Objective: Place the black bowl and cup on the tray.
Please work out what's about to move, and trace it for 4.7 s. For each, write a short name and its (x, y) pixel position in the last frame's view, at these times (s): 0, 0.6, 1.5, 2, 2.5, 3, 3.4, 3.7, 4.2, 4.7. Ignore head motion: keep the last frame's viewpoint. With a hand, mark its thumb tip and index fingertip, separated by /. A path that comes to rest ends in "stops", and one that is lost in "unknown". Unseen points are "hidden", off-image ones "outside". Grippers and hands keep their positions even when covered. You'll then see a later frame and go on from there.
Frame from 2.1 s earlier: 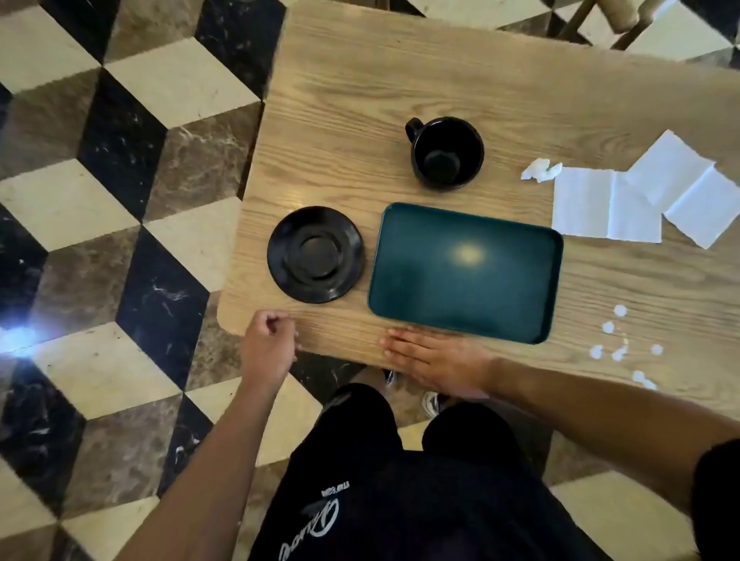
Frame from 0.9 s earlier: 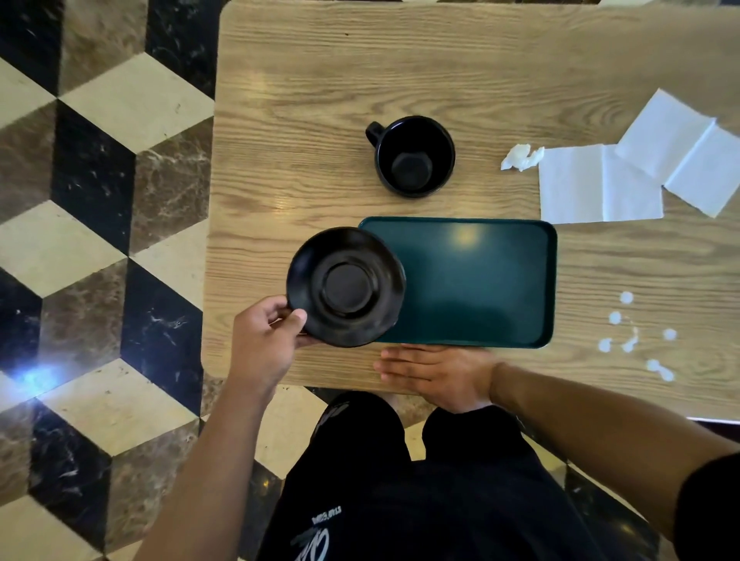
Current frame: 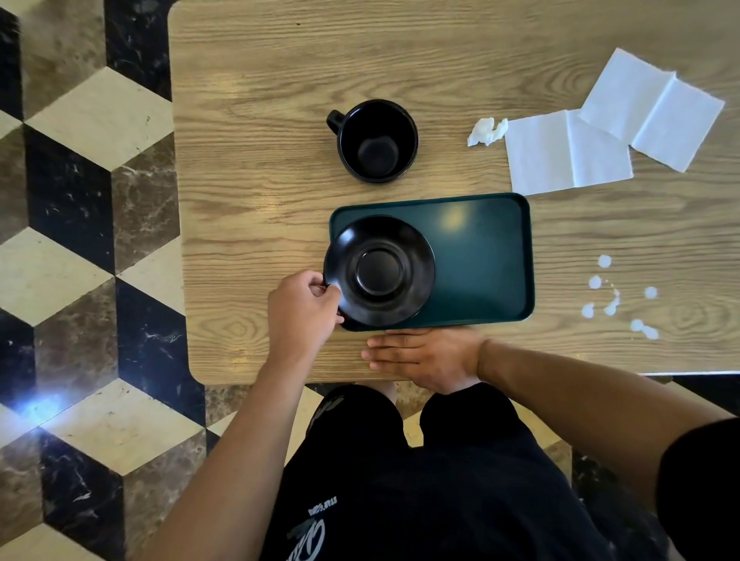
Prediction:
black cup: (377, 141) (377, 141) (377, 141) (377, 141) (377, 141) (374, 138) (448, 171) (460, 224) (454, 220) (453, 217)
left hand: (328, 287)/(332, 289) (333, 294)/(332, 299) (320, 216)/(309, 183) (314, 216)/(307, 182) stops
right hand: (410, 370)/(373, 352) (410, 369)/(374, 352) (411, 370)/(374, 351) (406, 379)/(384, 376) (367, 172)/(386, 107) (350, 181)/(401, 94) (420, 220)/(471, 130) (432, 264)/(478, 179) (426, 257)/(476, 170) (483, 184)/(498, 157)

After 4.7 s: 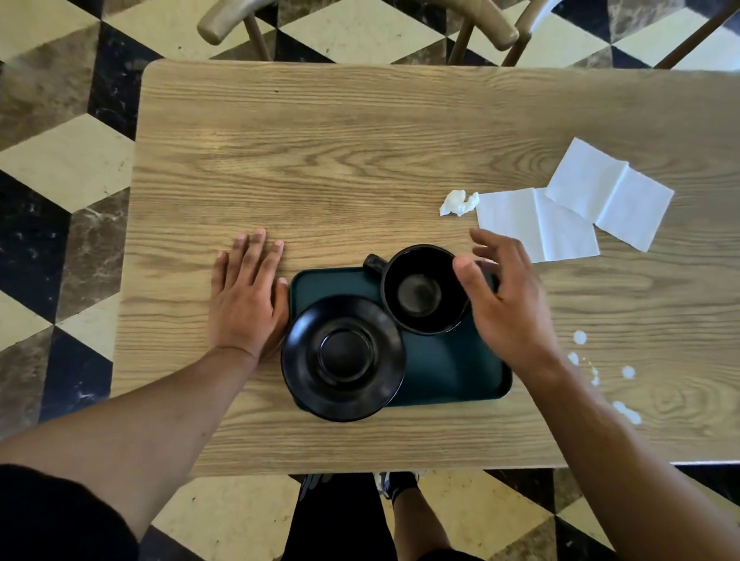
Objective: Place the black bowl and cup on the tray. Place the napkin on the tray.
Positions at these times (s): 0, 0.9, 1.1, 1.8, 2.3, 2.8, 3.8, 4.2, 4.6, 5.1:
white paper napkin: (538, 224) (537, 227) (536, 227) (554, 277) (468, 392) (457, 371) (452, 364) (453, 362) (458, 366) (458, 366)
left hand: (276, 276)/(270, 241) (277, 277)/(270, 242) (277, 277)/(270, 242) (277, 276)/(269, 241) (277, 275)/(270, 241) (277, 275)/(270, 240) (277, 277)/(270, 241) (276, 277)/(272, 242) (266, 263)/(269, 247) (405, 198)/(402, 159)
right hand: (457, 258)/(472, 231) (550, 247)/(545, 251) (551, 244)/(547, 247) (593, 293)/(607, 294) (489, 370)/(498, 368) (509, 335)/(503, 326) (450, 369)/(455, 342) (466, 365)/(470, 339) (499, 333)/(500, 309) (614, 216)/(620, 214)

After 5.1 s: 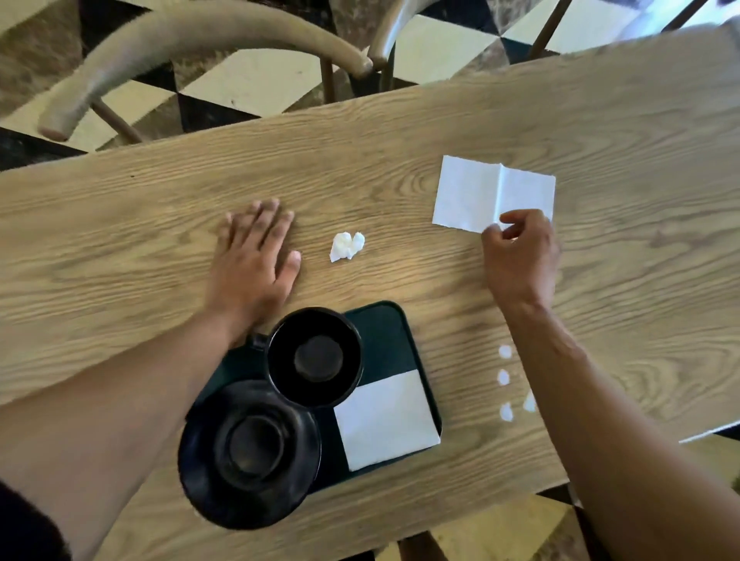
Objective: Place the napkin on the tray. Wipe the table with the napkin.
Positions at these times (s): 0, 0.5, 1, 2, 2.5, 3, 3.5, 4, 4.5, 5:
white paper napkin: (495, 196) (489, 193) (464, 242) (381, 422) (386, 416) (381, 413) stops
crumpled white tissue: (347, 246) (347, 246) (347, 246) (347, 246) (347, 246) (347, 246) (347, 246) (361, 252) (387, 350) (385, 351)
right hand: (500, 222)/(507, 216) (500, 208)/(498, 211) (492, 252)/(504, 239) (397, 400)/(392, 377) (429, 399)/(426, 371) (415, 403)/(411, 376) (399, 264)/(397, 247) (361, 255)/(360, 240) (381, 358)/(383, 337) (397, 359)/(400, 339)

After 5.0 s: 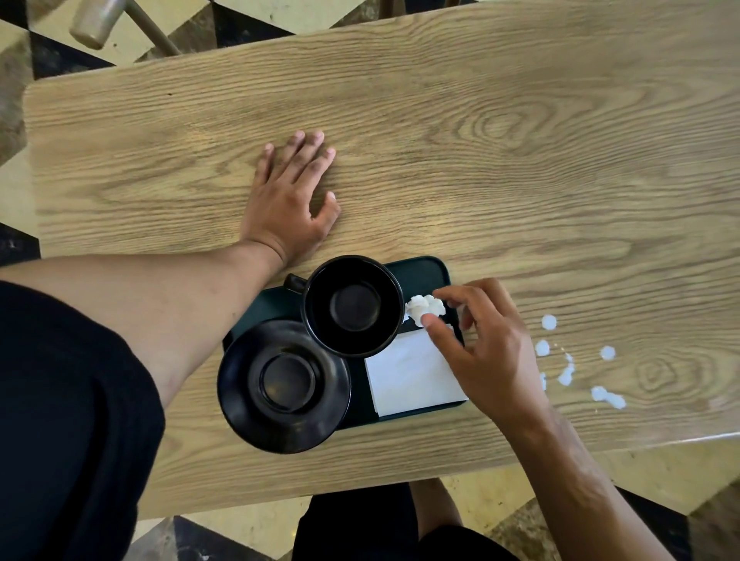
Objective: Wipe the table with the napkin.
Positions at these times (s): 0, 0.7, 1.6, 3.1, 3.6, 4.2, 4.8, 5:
white paper napkin: (412, 374) (412, 371) (541, 277) (514, 265) (654, 325) (541, 320) (585, 344) (526, 363)
left hand: (329, 190)/(323, 147) (329, 190)/(324, 147) (328, 191)/(323, 146) (355, 165)/(351, 146) (524, 218)/(550, 178) (521, 213)/(550, 176) stops
right hand: (436, 319)/(442, 299) (452, 343)/(448, 330) (580, 270)/(581, 253) (512, 267)/(504, 266) (654, 318)/(647, 303) (528, 327)/(522, 322) (553, 364)/(552, 351) (521, 389)/(509, 372)

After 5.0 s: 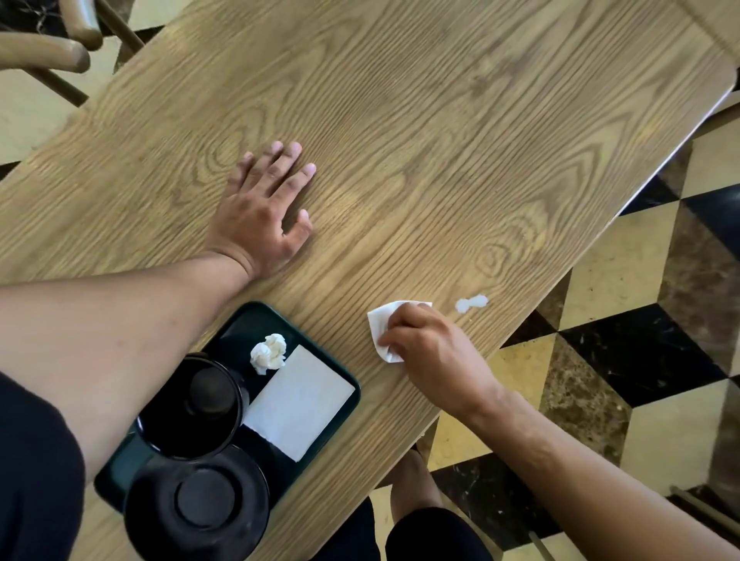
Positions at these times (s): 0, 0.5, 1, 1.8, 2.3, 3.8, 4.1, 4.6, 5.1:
white paper napkin: (388, 327) (504, 232) (437, 284) (459, 238) (404, 389) (440, 269) (397, 264) (502, 241) (361, 332)
right hand: (404, 348)/(383, 343) (495, 242)/(493, 235) (446, 287)/(441, 279) (448, 271)/(440, 265) (404, 372)/(396, 372) (459, 259)/(453, 257) (416, 264)/(410, 265) (516, 242)/(513, 236) (373, 325)/(365, 321)

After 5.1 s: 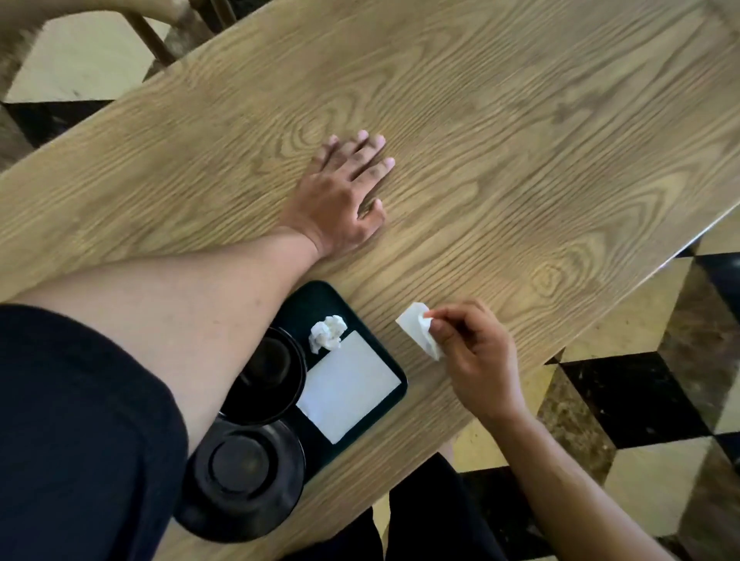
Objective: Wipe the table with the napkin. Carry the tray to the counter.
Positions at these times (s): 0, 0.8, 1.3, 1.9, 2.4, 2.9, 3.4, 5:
white paper napkin: (420, 329) (379, 283) (295, 309) (302, 312) (310, 310) stops
left hand: (375, 199)/(382, 158) (270, 182)/(264, 163) (159, 264)/(135, 230) (156, 263)/(134, 231) (141, 310)/(129, 281) (155, 548)/(119, 509) outside unknown
right hand: (432, 323)/(426, 319) (383, 261)/(371, 268) (297, 305)/(290, 282) (305, 307)/(310, 301) (336, 304)/(335, 297) (422, 399)/(414, 369) (421, 462)/(424, 464) unknown

